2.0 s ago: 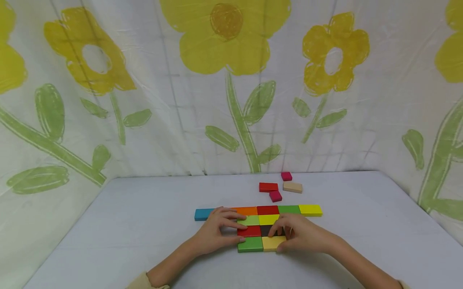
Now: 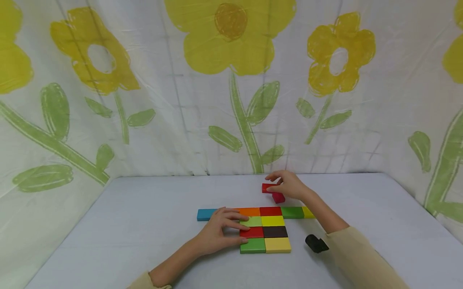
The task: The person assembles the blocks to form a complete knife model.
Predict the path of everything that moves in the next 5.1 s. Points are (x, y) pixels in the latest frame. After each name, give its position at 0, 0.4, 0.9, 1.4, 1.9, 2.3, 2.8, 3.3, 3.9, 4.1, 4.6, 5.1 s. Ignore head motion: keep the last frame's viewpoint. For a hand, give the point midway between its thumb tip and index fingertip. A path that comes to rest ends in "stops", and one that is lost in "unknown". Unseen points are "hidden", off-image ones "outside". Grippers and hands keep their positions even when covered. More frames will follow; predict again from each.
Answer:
red rectangular block: (271, 188) (271, 188) (271, 186) (275, 187) (283, 198) (291, 206) (296, 216) (295, 221) stops
right hand: (264, 186) (264, 188) (263, 187) (267, 188) (276, 198) (283, 207) (287, 217) (287, 222) (288, 225) (289, 225) stops

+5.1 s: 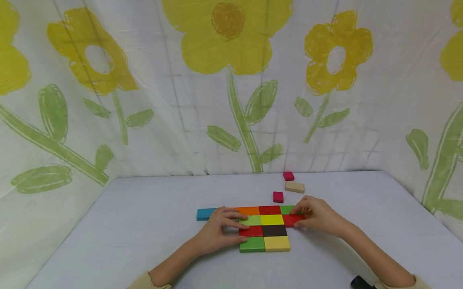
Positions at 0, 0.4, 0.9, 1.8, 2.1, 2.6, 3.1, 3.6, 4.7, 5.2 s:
natural wood rectangular block: (294, 187) (294, 187) (294, 187) (294, 187) (294, 187) (295, 188) (299, 203) (299, 222) (297, 231) (297, 231)
right hand: (290, 221) (295, 211) (295, 189) (289, 187) (289, 187) (291, 188) (294, 203) (293, 222) (290, 233) (290, 233)

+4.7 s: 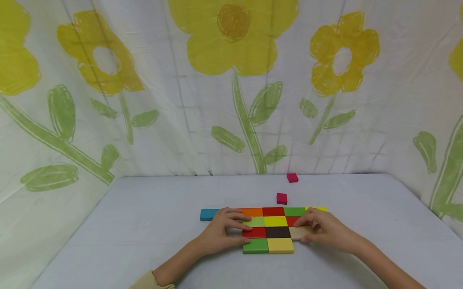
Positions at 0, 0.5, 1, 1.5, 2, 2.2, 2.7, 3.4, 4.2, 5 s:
small magenta square block: (282, 198) (282, 198) (282, 198) (282, 198) (282, 198) (282, 198) (282, 199) (290, 201) (310, 214) (316, 223)
right hand: (294, 235) (294, 235) (294, 233) (296, 215) (283, 199) (280, 197) (278, 200) (286, 203) (308, 215) (314, 224)

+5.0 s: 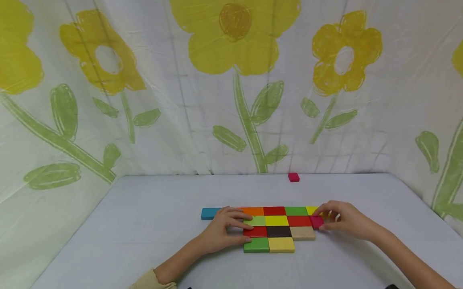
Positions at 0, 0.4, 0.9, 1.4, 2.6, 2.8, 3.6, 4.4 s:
right hand: (315, 223) (315, 224) (314, 223) (315, 220) (294, 179) (293, 176) (288, 180) (286, 182)

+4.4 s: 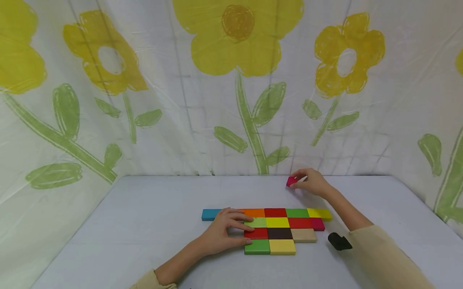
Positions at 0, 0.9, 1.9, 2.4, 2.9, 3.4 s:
small magenta square block: (292, 182) (295, 201) (300, 238) (301, 245) (302, 248) hidden
right hand: (288, 183) (292, 204) (297, 239) (297, 245) (296, 248) unknown

